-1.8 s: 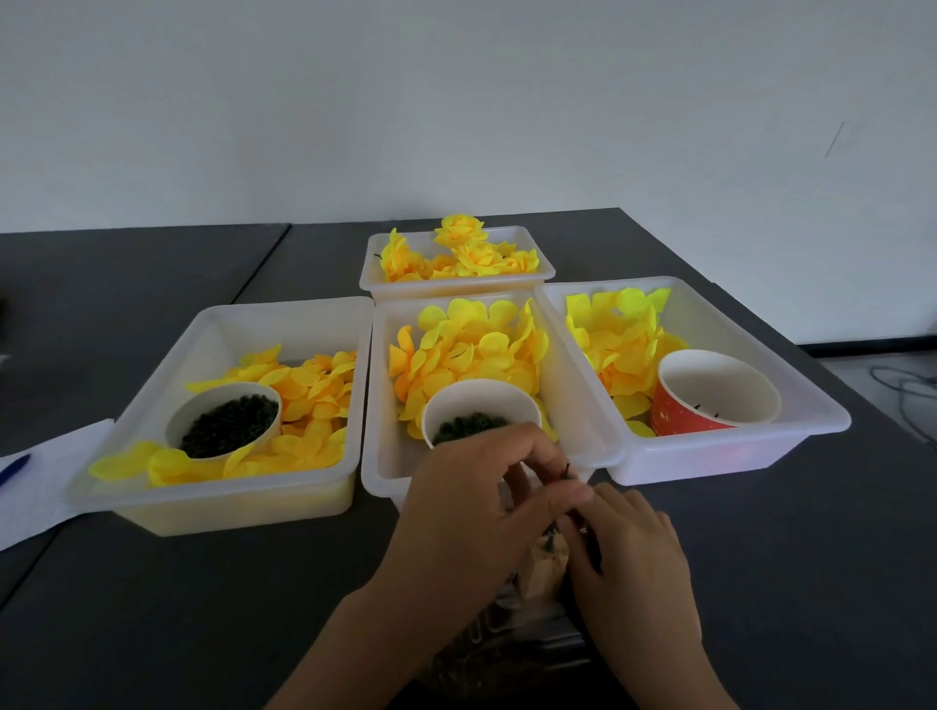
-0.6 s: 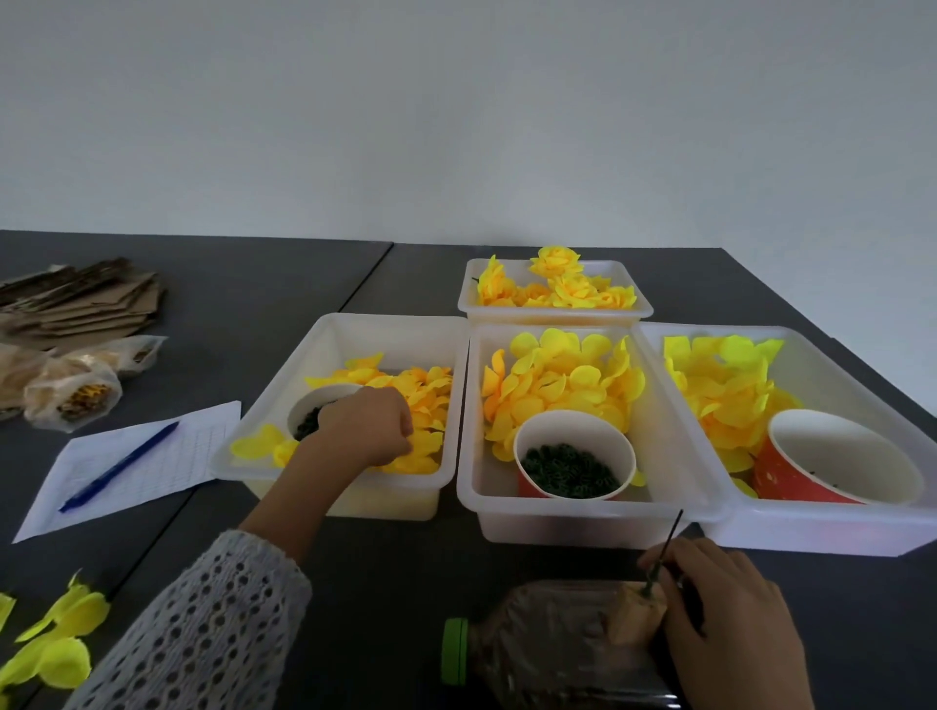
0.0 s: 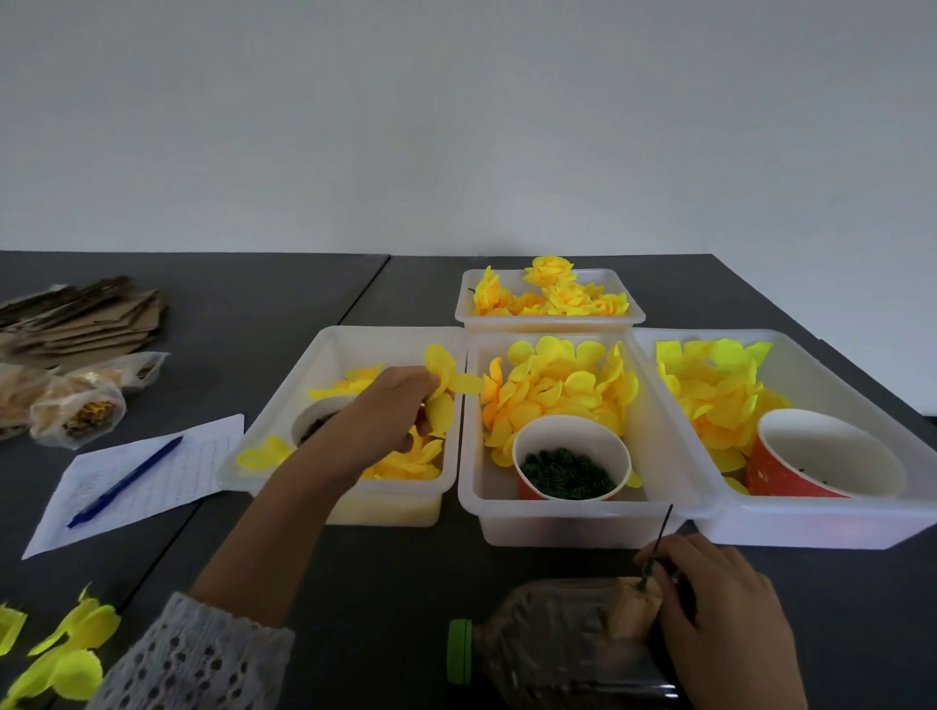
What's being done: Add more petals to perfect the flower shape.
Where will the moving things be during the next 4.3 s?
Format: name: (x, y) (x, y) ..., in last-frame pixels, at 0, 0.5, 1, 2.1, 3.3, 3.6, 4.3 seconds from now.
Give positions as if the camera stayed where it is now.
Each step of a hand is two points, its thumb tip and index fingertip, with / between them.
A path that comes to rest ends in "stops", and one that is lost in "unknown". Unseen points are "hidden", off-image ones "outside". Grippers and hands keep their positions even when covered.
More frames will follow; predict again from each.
small yellow four-lobed petal piece: (444, 386) (635, 450) (686, 467) (674, 512) (647, 550) (643, 565) (652, 592)
left hand: (428, 376)/(435, 408) (614, 435)/(658, 465) (707, 459)/(679, 482) (614, 481)/(641, 503) (593, 513)/(594, 555) (591, 528)/(579, 578) (690, 548)/(712, 538)
right hand: (649, 588)/(636, 583) (773, 445)/(703, 474) (679, 467)/(716, 512) (709, 510)/(674, 527) (700, 521)/(671, 554) (687, 532)/(667, 575) (717, 544)/(705, 559)

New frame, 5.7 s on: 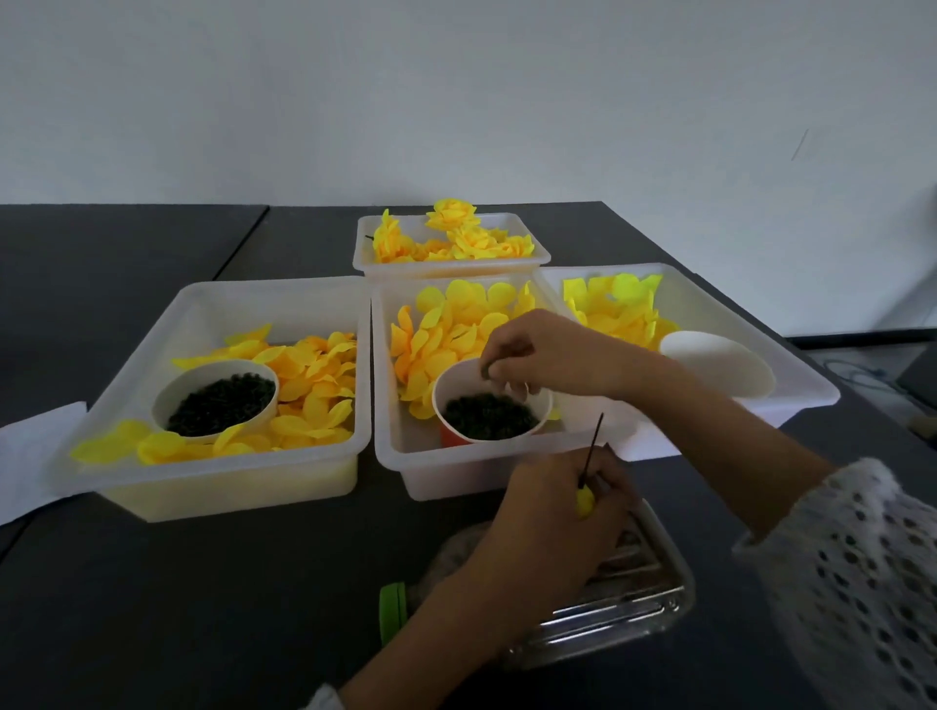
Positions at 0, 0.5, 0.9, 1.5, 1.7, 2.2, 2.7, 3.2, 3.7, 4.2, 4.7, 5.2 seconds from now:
small yellow four-lobed petal piece: (584, 501) (586, 498) (587, 499) (586, 499) (586, 499) (585, 509) (577, 522) (576, 517) (581, 517) (580, 514) (579, 532) (579, 532)
small green plastic flower cap: (490, 375) (619, 392) (596, 405) (578, 463) (578, 466) (585, 489) (583, 493) stops
yellow rounded four-lobed petal piece: hidden hidden hidden hidden hidden hidden hidden hidden hidden (576, 258) (600, 419) (603, 423)
left hand: (621, 480)/(641, 487) (625, 483)/(648, 506) (621, 482)/(647, 507) (619, 484)/(645, 505) (620, 481)/(645, 508) (632, 515)/(629, 495) (620, 509)/(616, 478) (611, 511)/(573, 503) (612, 498)/(571, 477) (630, 516)/(577, 507) (580, 443)/(605, 446) (581, 454)/(585, 475)
right hand: (495, 371)/(488, 382) (622, 390)/(596, 425) (596, 410)/(570, 440) (596, 396)/(585, 414) (578, 456)/(585, 461) (568, 482)/(578, 490) (561, 501)/(574, 508) (583, 473)/(577, 481) (557, 319)/(536, 317) (592, 230)/(589, 253) (597, 378)/(590, 413) (612, 372)/(586, 385)

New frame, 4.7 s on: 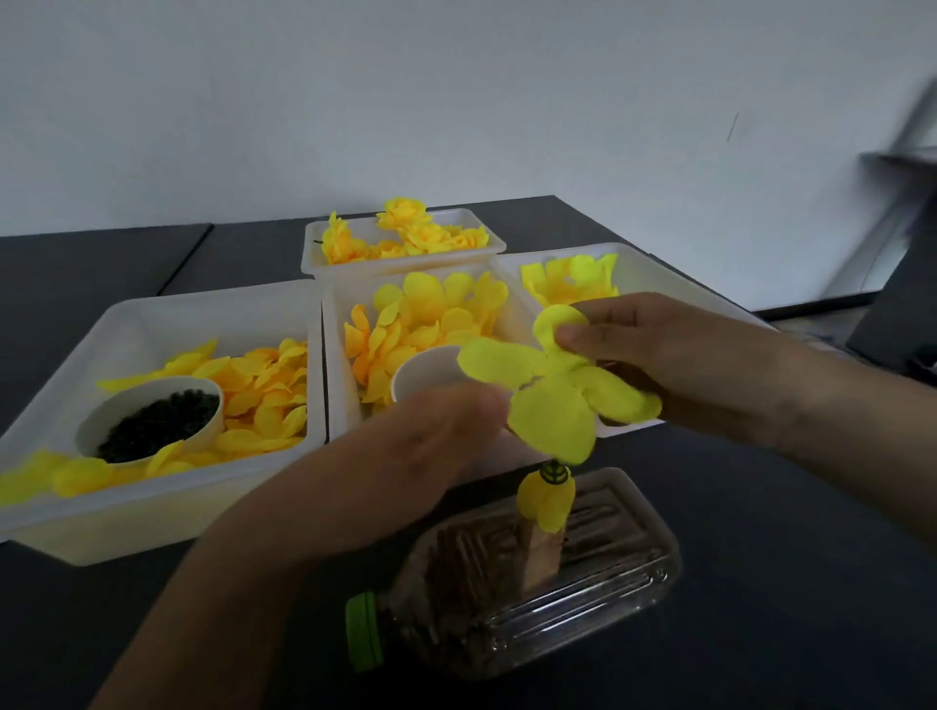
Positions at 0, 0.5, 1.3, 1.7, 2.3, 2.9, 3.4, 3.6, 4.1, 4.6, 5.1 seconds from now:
yellow rounded four-lobed petal piece: (559, 381) (566, 385) (566, 397) (564, 437) (559, 499) stops
yellow rounded four-lobed petal piece: hidden hidden hidden hidden hidden hidden (515, 209) (571, 320) (556, 399) (565, 398) (561, 411)
left hand: (535, 397)/(567, 408) (541, 417)/(550, 442) (535, 432)/(544, 443) (557, 468)/(534, 490) (500, 490)/(469, 527) (445, 386)/(444, 442) (440, 320)/(443, 356) (455, 347)/(508, 367) (484, 400)/(469, 454) (482, 381)/(488, 444) (486, 399)/(483, 461)
right hand: (552, 338)/(549, 375) (567, 329)/(543, 351) (572, 334)/(574, 377) (560, 374)/(583, 414) (578, 345)/(590, 397) (505, 286)/(484, 286) (543, 154)/(540, 186) (580, 236)/(576, 288) (597, 339)/(614, 399) (613, 336)/(623, 395) (598, 363)/(612, 420)

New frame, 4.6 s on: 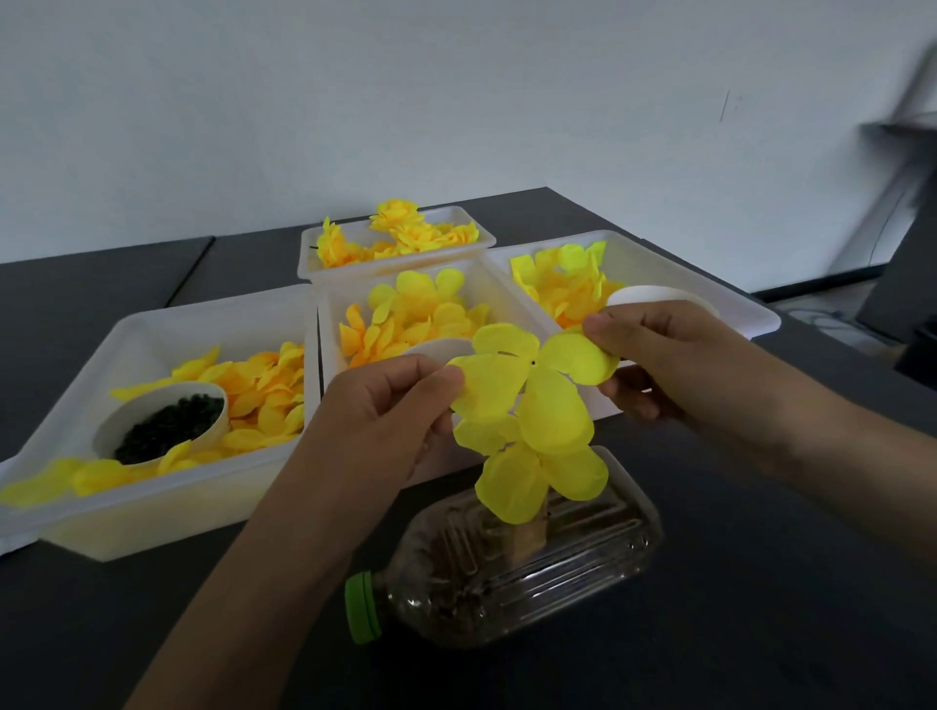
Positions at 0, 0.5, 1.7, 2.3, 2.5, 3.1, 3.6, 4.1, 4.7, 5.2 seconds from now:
yellow rounded four-lobed petal piece: (533, 378) (534, 391) (529, 456) (531, 462) (531, 462) (561, 460) (548, 470) stops
yellow pointed four-lobed petal piece: hidden hidden hidden hidden hidden hidden (582, 257) (591, 235) (531, 277) (502, 286)
left hand: (455, 366)/(462, 423) (462, 383)/(462, 441) (474, 449)/(462, 490) (432, 428)/(443, 480) (472, 405)/(463, 427) (559, 439)/(547, 410) (516, 384)/(514, 343) (492, 384)/(502, 347) (516, 316)/(479, 301) (475, 311)/(483, 367)
right hand: (580, 318)/(591, 373) (570, 345)/(586, 398) (567, 412)/(596, 450) (589, 397)/(597, 462) (584, 404)/(598, 450) (667, 368)/(662, 395) (603, 291)/(580, 297) (589, 200)/(600, 215) (532, 203)/(543, 247) (521, 302)/(497, 295)

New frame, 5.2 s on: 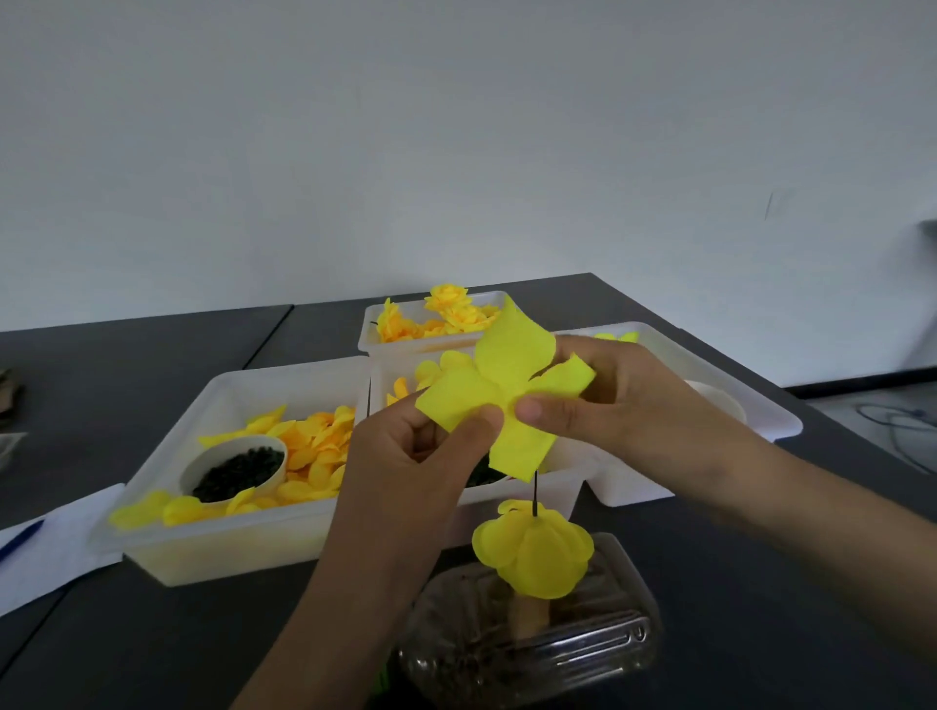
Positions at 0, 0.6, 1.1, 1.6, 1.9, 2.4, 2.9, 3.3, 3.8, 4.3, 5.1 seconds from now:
yellow pointed four-lobed petal piece: (508, 392) (517, 384) (539, 465) (539, 461) (538, 461) (539, 457) (539, 469) (538, 518) (540, 522) (538, 534) (538, 534)
left hand: (488, 409)/(489, 455) (492, 406)/(499, 396) (477, 451)/(515, 419) (431, 403)/(498, 473) (472, 418)/(480, 491) (484, 408)/(471, 460) (484, 426)/(474, 466) (495, 463)/(479, 509) (486, 464)/(465, 525) (453, 440)/(447, 490) (466, 423)/(471, 462)
right hand: (517, 410)/(506, 398) (568, 376)/(557, 372) (589, 390)/(571, 432) (587, 450)/(591, 442) (586, 461)/(594, 451) (583, 470)/(599, 458) (580, 483)/(594, 471) (576, 529)/(592, 515) (588, 527)/(609, 528) (631, 402)/(609, 381) (623, 294)/(655, 327)

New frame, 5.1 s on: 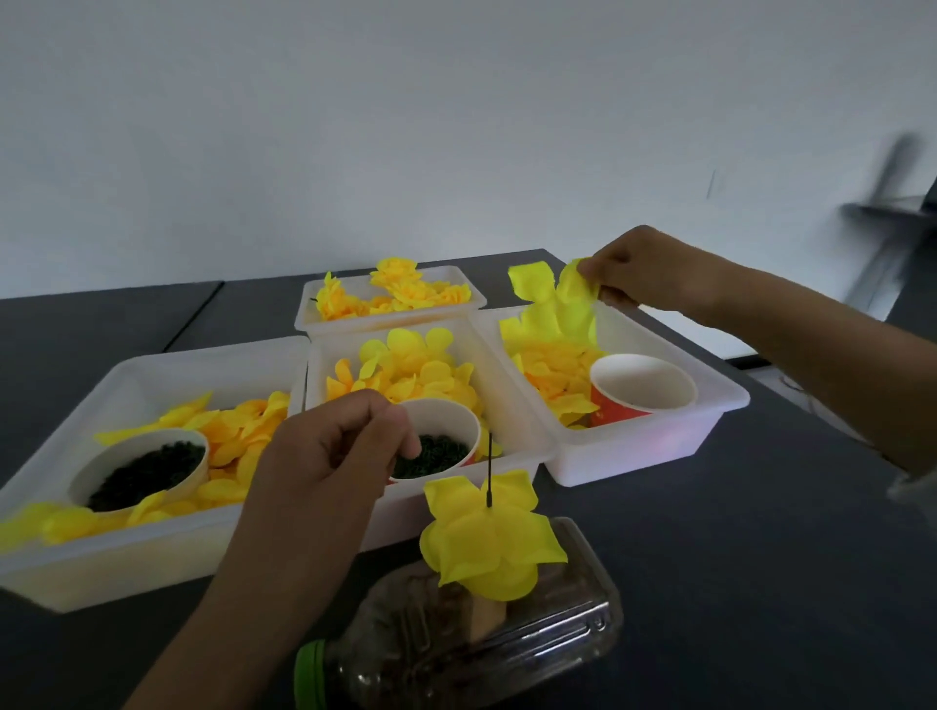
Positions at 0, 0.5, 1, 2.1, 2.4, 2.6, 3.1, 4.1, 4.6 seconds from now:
yellow pointed four-lobed petal piece: (555, 302) (462, 375) (486, 439) (490, 448) (489, 493) (488, 509) (487, 517) (485, 507) (485, 507)
left hand: (404, 411)/(412, 455) (409, 382)/(439, 473) (414, 416)/(417, 482) (428, 432)/(431, 489) (430, 461)/(434, 506) (439, 477)/(435, 529) (445, 511)/(450, 535) (365, 448)/(368, 516) (358, 445)/(370, 515)
right hand: (579, 264)/(612, 299) (510, 359)/(527, 413) (535, 406)/(562, 473) (537, 421)/(574, 478) (528, 467)/(566, 521) (522, 491)/(570, 540) (522, 497)/(565, 546) (521, 366)/(512, 365) (524, 367)/(520, 374)

